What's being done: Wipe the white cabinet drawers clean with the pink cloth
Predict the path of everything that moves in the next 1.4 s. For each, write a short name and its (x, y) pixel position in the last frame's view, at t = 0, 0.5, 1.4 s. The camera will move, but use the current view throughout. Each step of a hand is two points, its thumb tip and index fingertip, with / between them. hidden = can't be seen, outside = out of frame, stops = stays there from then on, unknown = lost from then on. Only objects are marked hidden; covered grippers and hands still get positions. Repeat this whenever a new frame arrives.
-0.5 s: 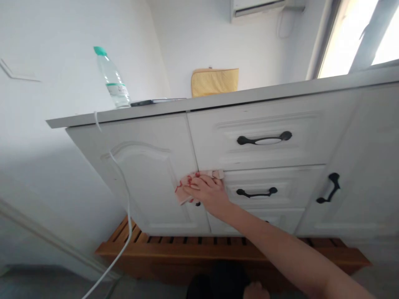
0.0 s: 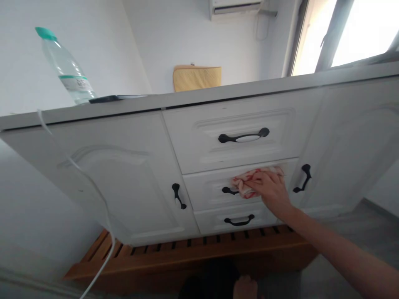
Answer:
pink cloth: (254, 181) (268, 204) (202, 204)
right hand: (257, 184)/(245, 183) (282, 215)/(271, 207) (199, 212)/(190, 208)

